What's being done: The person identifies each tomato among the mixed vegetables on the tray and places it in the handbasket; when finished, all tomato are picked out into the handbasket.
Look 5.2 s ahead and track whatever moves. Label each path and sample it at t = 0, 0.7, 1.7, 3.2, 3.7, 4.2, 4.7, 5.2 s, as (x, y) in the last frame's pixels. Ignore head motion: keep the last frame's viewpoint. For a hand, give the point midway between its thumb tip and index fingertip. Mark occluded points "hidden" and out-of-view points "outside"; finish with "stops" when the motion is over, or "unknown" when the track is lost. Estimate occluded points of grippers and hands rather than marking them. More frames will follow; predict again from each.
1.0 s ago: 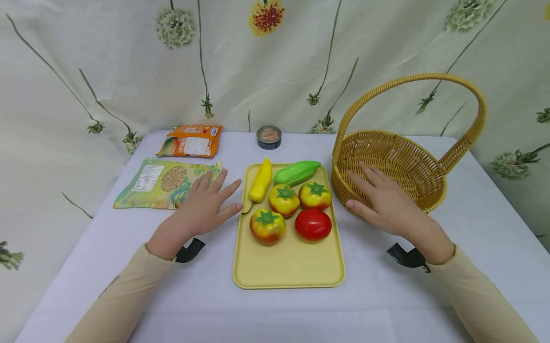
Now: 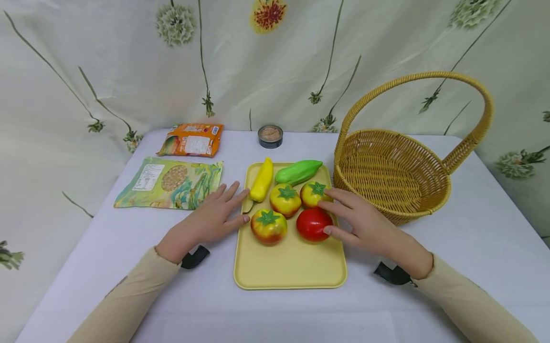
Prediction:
red tomato: (315, 224) (313, 225) (309, 231) (323, 211) (349, 175) (362, 158) (362, 158) (363, 165)
right hand: (311, 216) (303, 227) (300, 235) (316, 214) (341, 178) (353, 159) (352, 157) (352, 164)

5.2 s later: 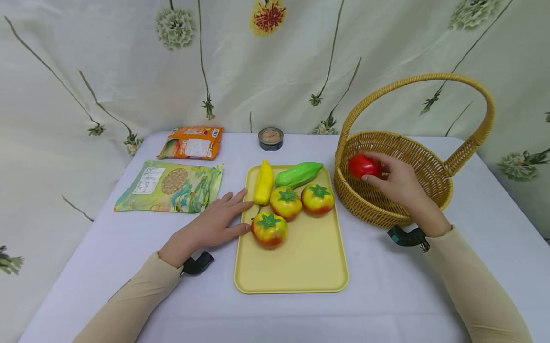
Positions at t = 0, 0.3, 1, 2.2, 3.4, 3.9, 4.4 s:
right hand: (352, 166) (350, 172) (352, 173) (352, 169) (337, 176) (320, 190) (305, 202)

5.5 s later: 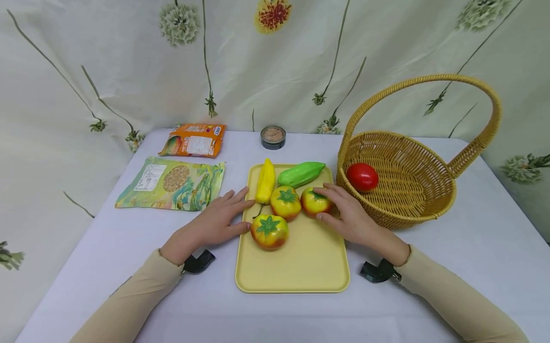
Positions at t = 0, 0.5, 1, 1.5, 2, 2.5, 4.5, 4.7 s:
yellow-red tomato with green top: (316, 201) (316, 201) (316, 201) (317, 200) (318, 198) (337, 185) (391, 165) (392, 170)

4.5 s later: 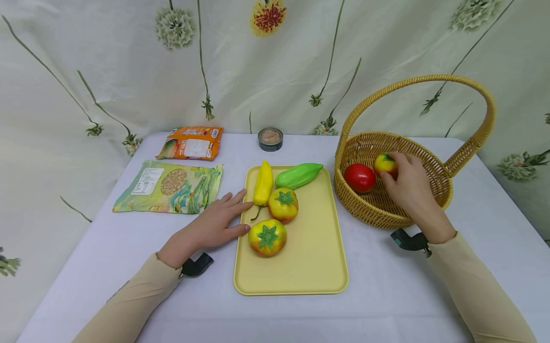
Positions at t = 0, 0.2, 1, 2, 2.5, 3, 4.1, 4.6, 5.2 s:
yellow-red tomato with green top: (388, 165) (388, 170) (392, 177) stops
right hand: (375, 165) (375, 169) (378, 176) (379, 174) (379, 173) (379, 172) (311, 198) (265, 233) (263, 247)

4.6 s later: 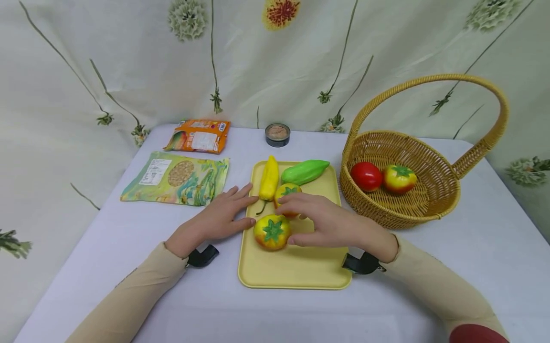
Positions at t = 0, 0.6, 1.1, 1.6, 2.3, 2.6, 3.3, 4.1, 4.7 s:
yellow-red tomato with green top: (272, 232) (272, 232) (272, 239) (277, 244) (277, 243) (276, 243) (278, 239) (329, 200) (370, 183)
right hand: (272, 227) (268, 242) (268, 246) (267, 247) (265, 249) (265, 249) (267, 244) (319, 205) (359, 187)

